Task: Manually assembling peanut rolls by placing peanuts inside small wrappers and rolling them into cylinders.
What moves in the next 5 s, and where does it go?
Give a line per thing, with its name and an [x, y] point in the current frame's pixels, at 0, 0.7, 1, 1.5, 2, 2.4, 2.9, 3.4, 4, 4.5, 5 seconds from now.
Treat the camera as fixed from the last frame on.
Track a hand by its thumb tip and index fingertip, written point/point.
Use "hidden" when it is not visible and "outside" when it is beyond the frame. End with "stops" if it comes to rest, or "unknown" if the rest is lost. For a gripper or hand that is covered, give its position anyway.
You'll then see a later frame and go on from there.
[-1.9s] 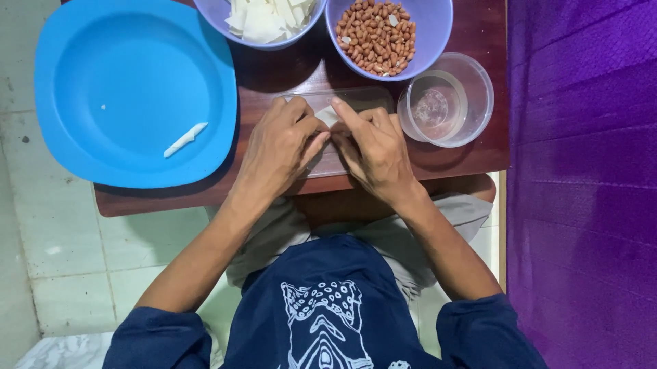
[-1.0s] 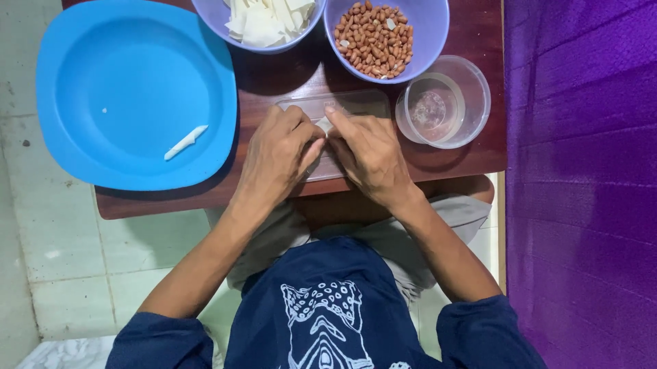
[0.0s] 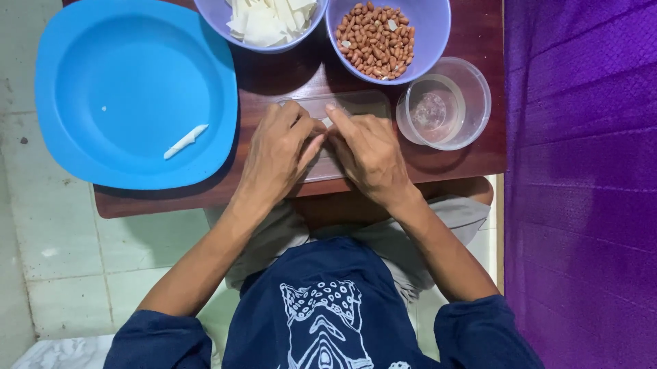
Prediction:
white wrapper rolled into a cylinder: [326, 122] [329, 124] [334, 137] [322, 123] [321, 129] [321, 133] [334, 136] [367, 134] [372, 142] [361, 137] [362, 141]
left hand: [323, 135]/[322, 132] [325, 133]/[322, 129] [320, 135]/[331, 114] [324, 130]/[323, 123] [335, 143]/[323, 137] [329, 146]/[323, 141] [342, 140]/[341, 145] [368, 133]/[371, 144] [373, 140]/[376, 153] [368, 146]/[365, 142] [376, 153]/[374, 148]
right hand: [331, 131]/[325, 103] [330, 128]/[325, 96] [341, 135]/[369, 70] [343, 129]/[360, 83] [327, 144]/[358, 101] [327, 148]/[358, 104] [346, 144]/[376, 104] [384, 142]/[377, 135] [386, 146]/[379, 150] [389, 148]/[374, 132] [376, 151]/[385, 123]

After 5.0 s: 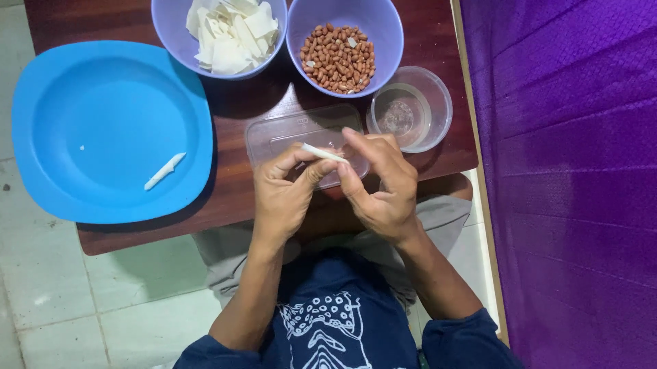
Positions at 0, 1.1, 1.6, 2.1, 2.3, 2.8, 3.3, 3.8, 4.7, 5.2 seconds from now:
white wrapper rolled into a cylinder: [324, 154] [317, 151] [312, 149] [310, 153] [307, 155] [308, 156] [305, 155] [308, 154] [133, 178] [137, 168]
left hand: [341, 163]/[339, 158] [331, 158]/[329, 156] [327, 162]/[325, 159] [324, 161]/[322, 158] [322, 164]/[320, 161] [323, 164]/[320, 160] [321, 162]/[318, 160] [325, 163]/[320, 159] [85, 184]/[81, 168] [129, 173]/[128, 165]
right hand: [338, 163]/[342, 135] [327, 164]/[330, 158] [324, 169]/[321, 150] [324, 168]/[331, 154] [321, 167]/[323, 153] [320, 164]/[327, 141] [319, 164]/[315, 157] [322, 166]/[326, 147] [160, 171]/[154, 167] [148, 156]/[149, 153]

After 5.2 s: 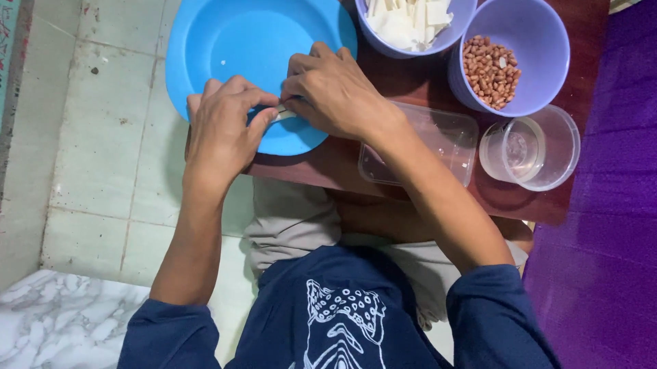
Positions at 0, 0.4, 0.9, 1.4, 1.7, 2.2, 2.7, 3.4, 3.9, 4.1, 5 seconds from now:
white wrapper rolled into a cylinder: [279, 110] [280, 109] [296, 125] stops
purple bowl of wrappers: [416, 12] [416, 12] [416, 12] [416, 12] [406, 5] [414, 23] stops
purple bowl of peanuts: [511, 56] [511, 56] [511, 56] [511, 56] [502, 65] [526, 63] [538, 65] stops
clear rectangular plastic lid: [419, 146] [419, 146] [418, 154] [416, 160] [429, 165] [429, 165] [429, 160] [414, 162] [414, 170] stops
left hand: [272, 112]/[273, 103] [272, 109]/[273, 105] [330, 155]/[334, 140] [390, 163]/[407, 145] [402, 95]/[419, 62] [406, 98]/[431, 76] [430, 163]/[437, 149] [402, 159]/[415, 149] [486, 169]/[499, 107] [488, 202]/[508, 146] [359, 63]/[373, 43]
right hand: [291, 102]/[292, 100] [296, 100]/[294, 101] [395, 141]/[391, 119] [415, 156]/[414, 139] [486, 126]/[495, 109] [511, 126]/[530, 104] [507, 163]/[507, 158] [440, 168]/[437, 163] [454, 175]/[453, 120] [443, 199]/[487, 133] [440, 97]/[447, 75]

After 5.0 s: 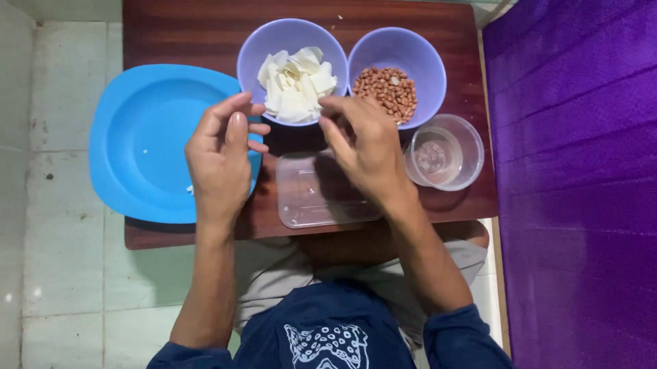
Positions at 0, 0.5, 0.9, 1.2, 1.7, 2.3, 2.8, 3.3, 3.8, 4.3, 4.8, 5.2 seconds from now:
white triangular wrapper: hidden hidden hidden hidden [286, 103] [337, 168] [336, 177] [340, 178] [349, 177] [345, 179] [337, 186] [342, 184]
left hand: [236, 113]/[248, 94] [238, 103]/[244, 85] [241, 106]/[241, 86] [239, 111]/[242, 92] [255, 120]/[251, 98] [336, 176]/[340, 184] [340, 191]/[335, 175] [328, 169]/[339, 179] [334, 174]/[337, 173] [343, 182]/[338, 163] [340, 177]/[340, 172] [342, 186]/[343, 182]
right hand: [321, 121]/[318, 104] [297, 90]/[291, 91] [311, 75]/[299, 47] [298, 102]/[298, 95] [295, 117]/[283, 88] [353, 171]/[355, 152] [348, 180]/[367, 147] [354, 172]/[364, 151] [363, 172]/[374, 157] [360, 174]/[374, 158] [341, 186]/[351, 159] [341, 180]/[343, 162]

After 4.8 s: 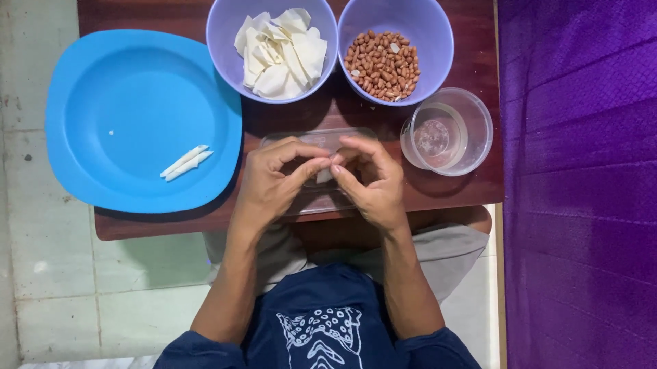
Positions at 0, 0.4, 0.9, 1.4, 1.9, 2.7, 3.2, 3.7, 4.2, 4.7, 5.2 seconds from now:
white triangular wrapper: [326, 171] [332, 169] [332, 169] [329, 171] [337, 158] [324, 167] [327, 167] [329, 167] [326, 171] [326, 162] [323, 162]
left hand: [329, 162]/[330, 157] [332, 171]/[334, 168] [326, 170]/[328, 165] [332, 169]/[333, 160] [330, 175]/[328, 164] [318, 163]/[317, 164] [333, 180]/[327, 159] [326, 174]/[323, 172] [311, 166]/[314, 150] [318, 177]/[318, 171] [317, 175]/[315, 174]
right hand: [332, 171]/[343, 141] [331, 164]/[333, 144] [341, 153]/[339, 151] [343, 154]/[341, 152] [346, 153]/[345, 150] [346, 162]/[344, 142] [341, 165]/[347, 150] [335, 165]/[337, 157] [331, 159]/[331, 136] [334, 172]/[328, 166] [331, 172]/[330, 168]

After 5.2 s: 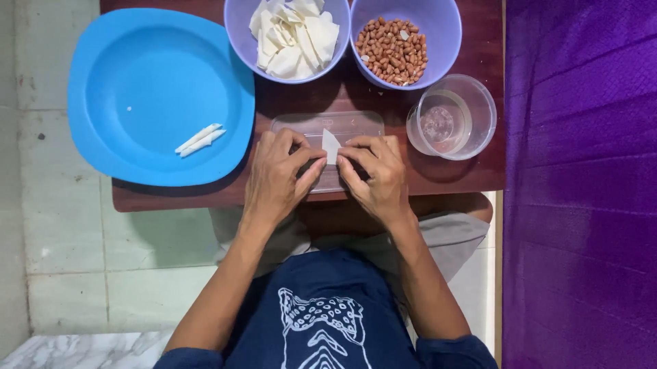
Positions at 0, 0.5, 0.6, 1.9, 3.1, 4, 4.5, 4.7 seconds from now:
white triangular wrapper: [331, 147] [330, 148] [332, 149] [336, 146] [343, 153] [329, 145] [330, 171] [330, 171]
left hand: [324, 160]/[322, 159] [324, 160]/[321, 160] [325, 160]/[319, 160] [331, 169]/[331, 152] [342, 165]/[342, 159] [323, 157]/[323, 151] [353, 99]/[368, 83] [356, 99]/[370, 75]
right hand: [338, 157]/[337, 153] [341, 157]/[339, 154] [340, 160]/[341, 158] [340, 161]/[337, 157] [348, 150]/[342, 153] [335, 160]/[330, 155] [388, 84]/[384, 67] [363, 90]/[359, 50]

